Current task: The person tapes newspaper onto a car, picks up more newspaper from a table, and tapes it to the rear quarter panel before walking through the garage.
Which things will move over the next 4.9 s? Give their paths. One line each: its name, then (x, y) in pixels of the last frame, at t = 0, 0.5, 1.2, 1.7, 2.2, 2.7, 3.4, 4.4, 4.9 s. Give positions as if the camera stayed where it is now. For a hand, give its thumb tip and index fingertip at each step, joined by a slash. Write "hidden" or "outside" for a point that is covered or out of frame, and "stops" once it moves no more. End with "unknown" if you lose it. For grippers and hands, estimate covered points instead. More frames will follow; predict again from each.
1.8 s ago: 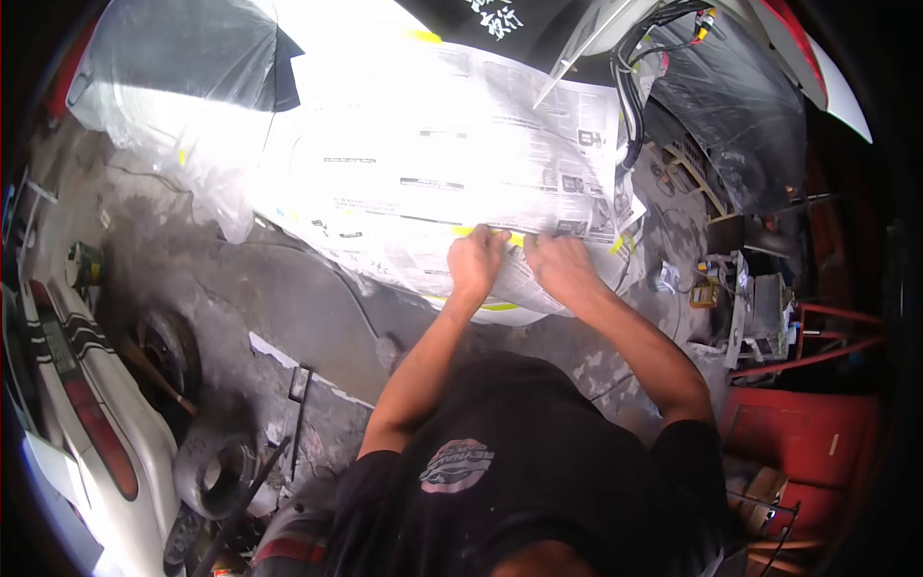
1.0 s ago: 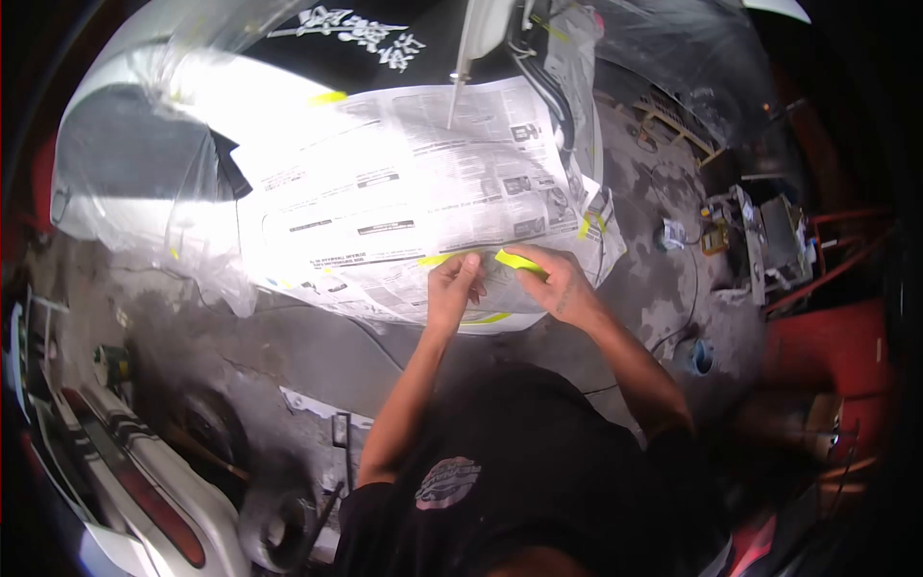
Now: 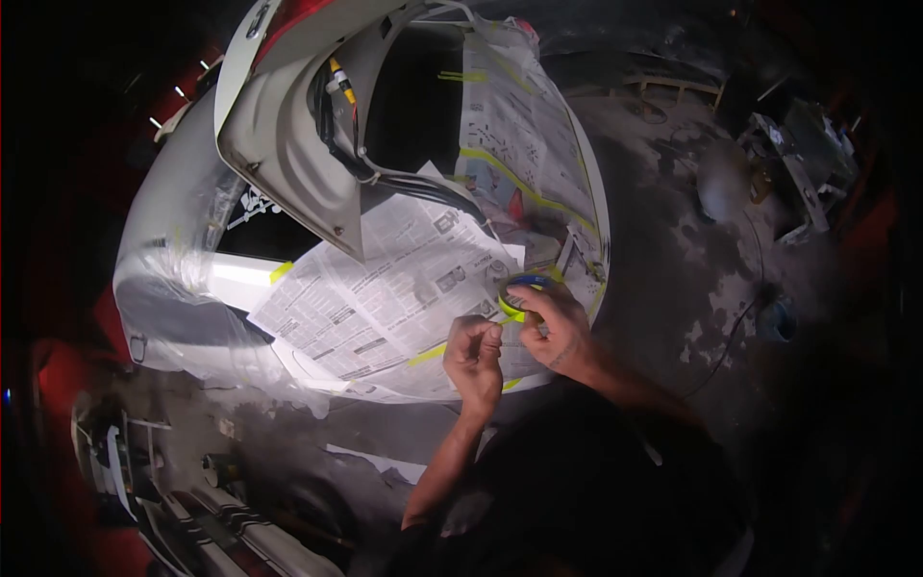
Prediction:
yellow masking tape roll: (521, 296) (553, 190) (587, 213) (593, 217) (616, 192) (499, 336) hidden hidden hidden
short strip of yellow tape: hidden (423, 223) (405, 210) (397, 204) hidden hidden hidden hidden hidden
left hand: (499, 325)/(495, 326) (407, 223)/(411, 228) (407, 180)/(400, 179) (392, 181)/(381, 172) (418, 210)/(405, 197) (537, 435)/(531, 431) (508, 450)/(503, 446) (643, 345)/(638, 343) (710, 212)/(706, 214)
right hand: (528, 319)/(511, 286) (564, 176)/(550, 173) (595, 202)/(586, 200) (603, 212)/(595, 209) (622, 186)/(613, 170) (519, 361)/(497, 360) (648, 444)/(650, 446) (731, 316)/(723, 314) (774, 326)/(773, 329)

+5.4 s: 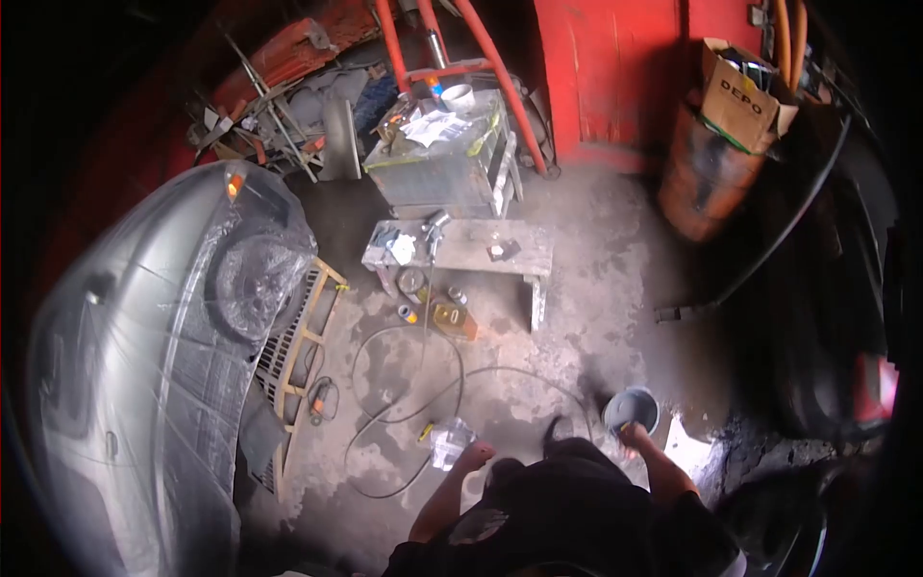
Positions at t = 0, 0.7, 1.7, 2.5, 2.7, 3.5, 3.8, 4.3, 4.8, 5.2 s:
yellow masking tape roll: hidden hidden hidden (406, 191) (382, 318) outside outside outside hidden hidden
newspaper sheet: (428, 128) (428, 128) (481, 180) (442, 308) (414, 353) (436, 575) outside outside outside outside
left hand: (490, 447)/(490, 446) (424, 145)/(421, 153) (428, 152)/(412, 151) (381, 289)/(397, 291) (381, 347)/(394, 346) outside outside outside outside unknown
right hand: (615, 443)/(617, 448) (579, 318)/(578, 319) (481, 121)/(483, 126) (406, 223)/(400, 219) (405, 331)/(382, 328) outside outside outside unknown

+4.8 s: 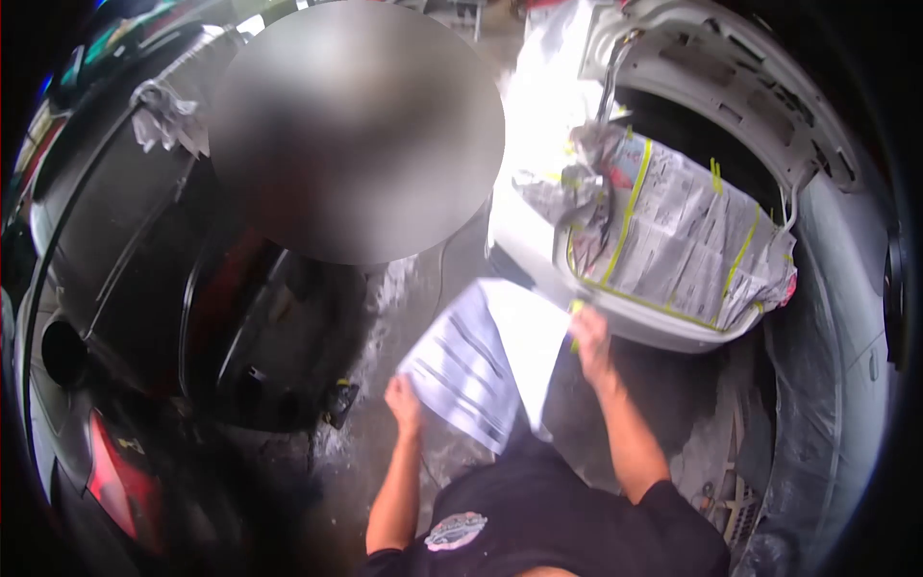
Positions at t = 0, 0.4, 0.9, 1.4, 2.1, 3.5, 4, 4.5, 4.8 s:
yellow masking tape roll: (577, 317) (479, 190) (494, 163) (455, 110) (448, 75) (434, 66) (429, 69) (431, 69) (457, 80)
newspaper sheet: (487, 361) (468, 255) (436, 177) (413, 121) (425, 67) (435, 60) (428, 62) (427, 63) (436, 76)
left hand: (405, 372)/(412, 382) (371, 280)/(359, 267) (402, 154)/(405, 160) (397, 116)/(392, 112) (430, 76)/(433, 78) (422, 67)/(425, 67) (418, 70)/(420, 71) stops
right hand: (570, 317)/(568, 322) (490, 206)/(480, 209) (482, 177)/(486, 178) (442, 113)/(445, 118) (435, 80)/(436, 74) (422, 68)/(432, 65) (419, 71)/(427, 68) (422, 70)/(429, 69) (453, 79)/(453, 83)

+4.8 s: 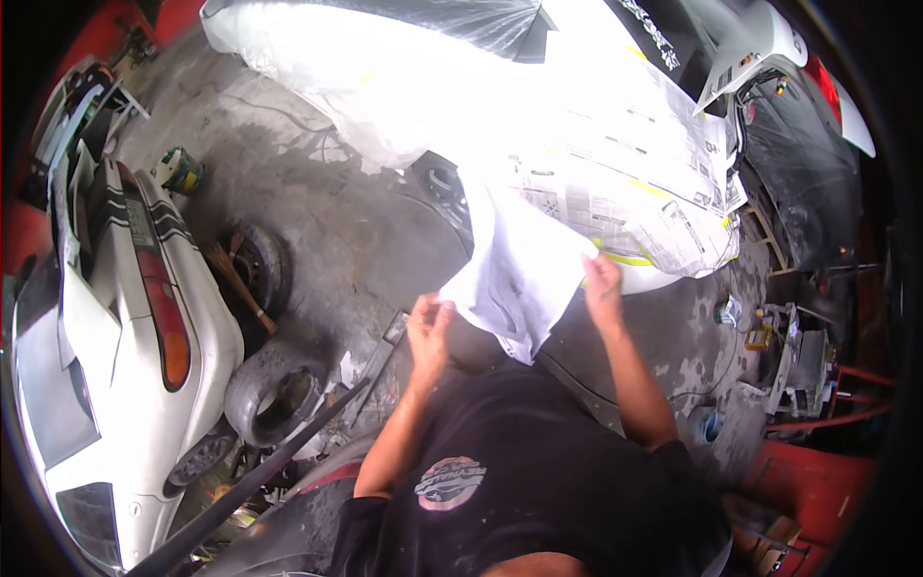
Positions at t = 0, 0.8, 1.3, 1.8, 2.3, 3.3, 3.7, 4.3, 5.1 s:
yellow masking tape roll: (594, 251) (639, 280) (599, 200) (550, 151) (494, 122) (475, 179) (510, 207) (523, 203) (531, 210)
newspaper sheet: (515, 270) (482, 299) (494, 233) (465, 163) (404, 143) (417, 166) (441, 171) (462, 171) (444, 167)
left hand: (448, 299)/(447, 298) (355, 317)/(354, 315) (401, 301)/(392, 297) (403, 253)/(406, 253) (365, 246)/(372, 245) (366, 135)/(371, 113) (388, 124)/(391, 123) (392, 109)/(392, 107) (384, 109)/(383, 104)
right hand: (583, 256)/(574, 256) (636, 300)/(628, 296) (604, 233)/(595, 228) (551, 171)/(541, 165) (476, 138)/(473, 132) (447, 189)/(452, 172) (487, 210)/(491, 198) (513, 198)/(517, 194) (507, 204)/(511, 205)

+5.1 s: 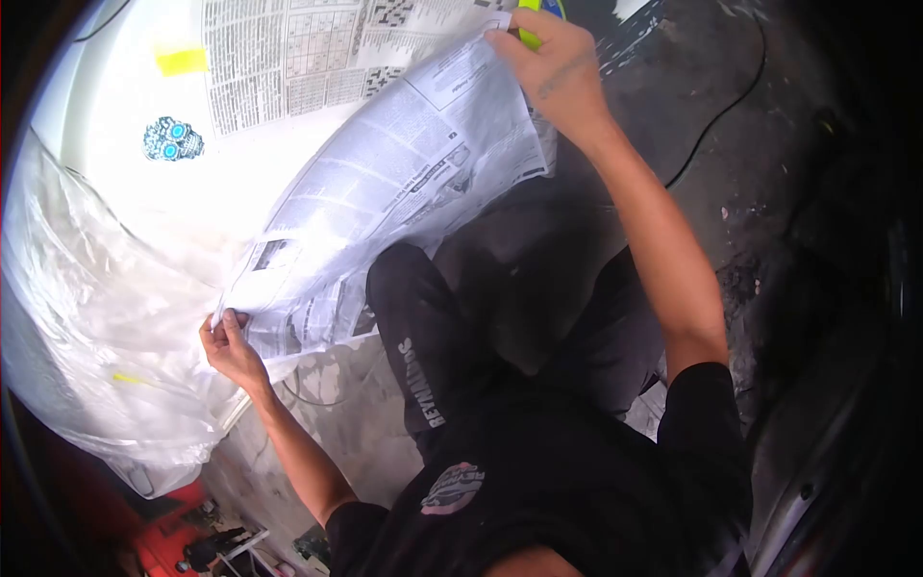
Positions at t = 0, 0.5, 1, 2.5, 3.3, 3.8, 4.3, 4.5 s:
yellow masking tape roll: (539, 17) outside (566, 1) (571, 42) (324, 209) (349, 196) (372, 175) (397, 173)
newspaper sheet: (389, 195) (323, 238) (351, 210) (351, 225) (329, 247) (350, 244) (370, 224) (371, 217)
left hand: (263, 295)/(257, 294) (204, 330)/(201, 330) (200, 334)/(198, 334) (307, 193)/(306, 155) (329, 240)/(321, 206) (392, 233)/(375, 218) (410, 210)/(395, 197) (409, 213)/(394, 194)
right hand: (511, 65)/(515, 60) (480, 16)/(494, 11) (487, 12)/(505, 5) (547, 55)/(544, 6) (371, 209)/(349, 178) (407, 197)/(409, 185) (429, 177)/(439, 166) (459, 167)/(465, 156)

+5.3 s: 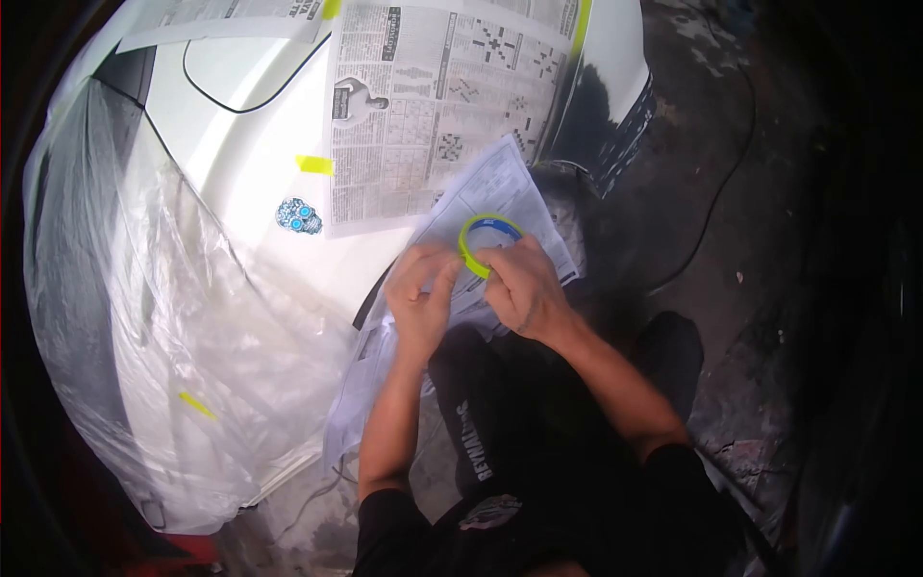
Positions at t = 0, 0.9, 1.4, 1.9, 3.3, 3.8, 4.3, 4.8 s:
yellow masking tape roll: (492, 247) (517, 187) (517, 181) (517, 181) (519, 179) (517, 264) (484, 267) (490, 276)
newspaper sheet: (447, 281) (442, 278) (419, 294) (420, 296) (423, 299) (426, 288) stops
short strip of yellow tape: hidden (448, 280) (342, 303) (335, 296) stops
left hand: (461, 264)/(453, 255) (426, 286)/(422, 276) (340, 303)/(336, 304) (332, 295)/(332, 303) (343, 281)/(345, 302) (504, 289)/(494, 258) (504, 292)/(494, 275) (516, 303)/(510, 289)
right hand: (495, 268)/(482, 253) (501, 148)/(502, 143) (498, 140)/(500, 142) (498, 139)/(501, 140) (500, 136)/(503, 135) (544, 266)/(521, 244) (522, 278)/(520, 266) (527, 283)/(530, 274)

